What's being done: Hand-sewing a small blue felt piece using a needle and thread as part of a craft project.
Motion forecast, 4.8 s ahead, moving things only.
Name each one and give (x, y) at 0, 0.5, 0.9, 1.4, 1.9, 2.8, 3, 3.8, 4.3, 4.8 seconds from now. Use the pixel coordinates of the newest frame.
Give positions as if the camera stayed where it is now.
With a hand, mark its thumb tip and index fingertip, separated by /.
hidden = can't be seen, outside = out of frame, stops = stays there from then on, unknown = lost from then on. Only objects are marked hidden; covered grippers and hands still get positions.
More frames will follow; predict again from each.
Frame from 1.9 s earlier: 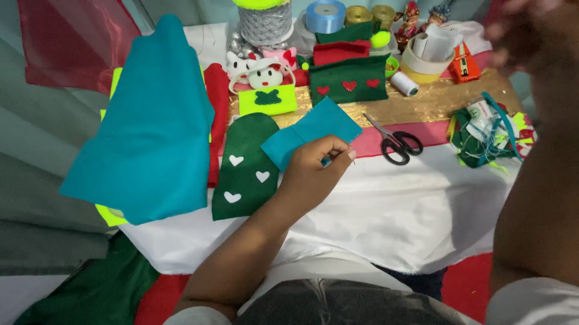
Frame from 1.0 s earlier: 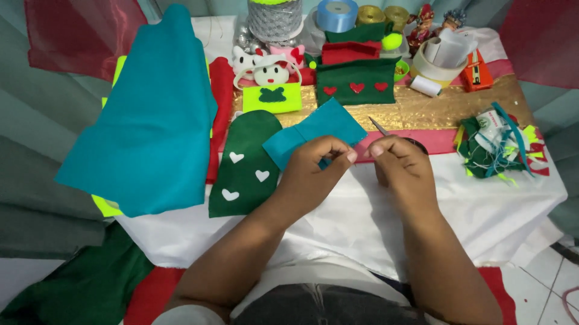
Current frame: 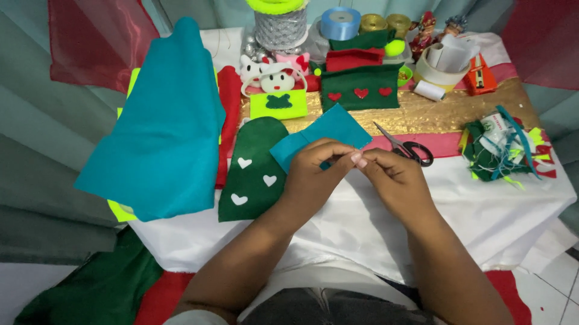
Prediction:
left hand: (356, 156)/(359, 155) (357, 157)/(360, 152) (353, 152)/(354, 153) (360, 157)/(360, 157) (354, 155)/(356, 151) (358, 153)/(361, 153) (359, 155)/(366, 146) (352, 158)/(355, 165) (359, 159)/(366, 158) (346, 152)/(355, 159)
right hand: (358, 157)/(352, 167) (357, 164)/(352, 174) (359, 168)/(359, 171) (364, 160)/(365, 152) (395, 161)/(397, 159) (385, 160)/(387, 156) (381, 165)/(383, 158) (402, 158)/(405, 155) (370, 164)/(371, 159) (360, 169)/(362, 162)

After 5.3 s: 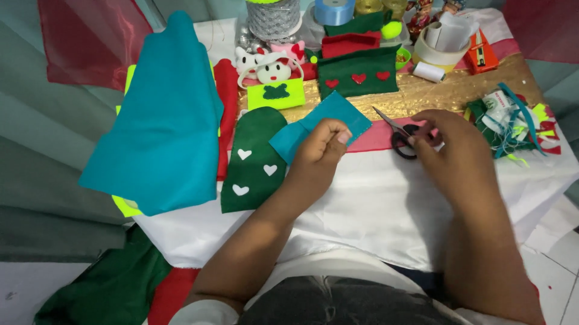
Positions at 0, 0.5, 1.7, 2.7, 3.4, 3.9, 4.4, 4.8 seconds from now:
black-handled scissors: (404, 135) (411, 123) (411, 120) (393, 124) stops
sewing needle: hidden hidden hidden hidden (358, 137) (357, 138) (362, 141) (365, 146)
left hand: (344, 136)/(348, 141) (340, 133)/(345, 138) (337, 130)/(342, 134) (324, 127)/(332, 128) (350, 139)/(352, 133) (349, 140)/(352, 138) (353, 143)/(359, 140) (356, 145)/(363, 141)
right hand: (414, 141)/(414, 120) (417, 142)/(410, 119) (413, 135)/(409, 120) (351, 146)/(346, 143) (395, 118)/(397, 118) (402, 119)/(403, 121) (382, 129)/(384, 127) (378, 135)/(379, 136)

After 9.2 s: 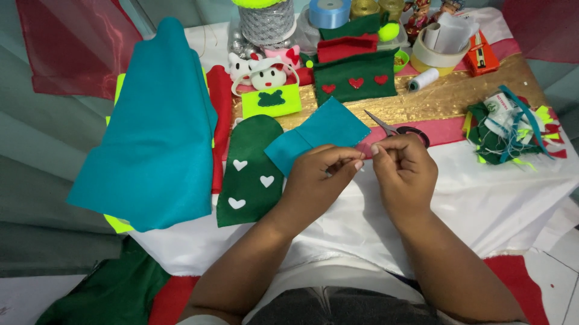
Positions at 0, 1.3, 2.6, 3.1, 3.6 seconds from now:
strand of white thread: (372, 155) (370, 154) hidden hidden (397, 157)
left hand: (357, 162)/(364, 154) (357, 163)/(364, 155) (359, 167)/(362, 167) (358, 167)/(371, 163) (359, 164)/(370, 162)
right hand: (377, 143)/(377, 145) (373, 144)/(374, 145) (363, 144)/(370, 145) (368, 143)/(375, 145) (429, 154)/(436, 154)

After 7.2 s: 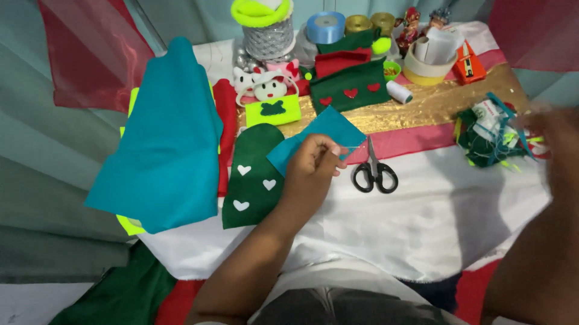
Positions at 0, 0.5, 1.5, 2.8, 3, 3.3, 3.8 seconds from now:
black-handled scissors: (374, 170) (381, 176) (452, 69) (460, 91) stops
sewing needle: (350, 147) (374, 184) (376, 177) (368, 162) (368, 162) (369, 163) (362, 158)
strand of white thread: (367, 145) hidden hidden hidden hidden hidden (380, 149)
left hand: (337, 149)/(337, 152) (370, 186)/(369, 192) (363, 171)/(360, 178) (351, 160)/(352, 161) (352, 162)/(353, 162) (354, 164)/(355, 163) (354, 161)/(356, 156)
right hand: (500, 114)/(504, 128) (364, 156)/(395, 166) (451, 50)/(463, 42) (377, 167)/(365, 141) (402, 153)/(377, 137) (366, 175)/(365, 163) (397, 146)/(398, 137)

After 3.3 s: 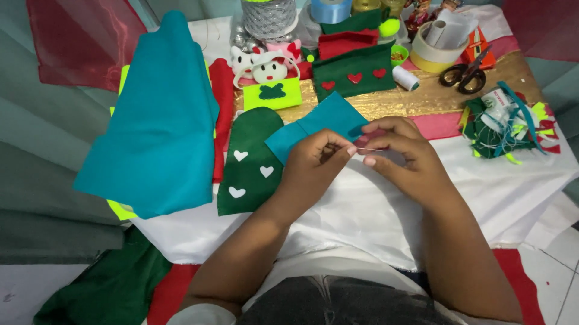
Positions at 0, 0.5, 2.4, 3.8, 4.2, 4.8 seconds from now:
left hand: (352, 149)/(353, 149) (352, 147)/(354, 142) (378, 150)/(386, 144) (377, 146)/(383, 145) (374, 146)/(381, 146) (372, 144)/(381, 151)
right hand: (364, 162)/(363, 149) (397, 132)/(399, 122) unknown

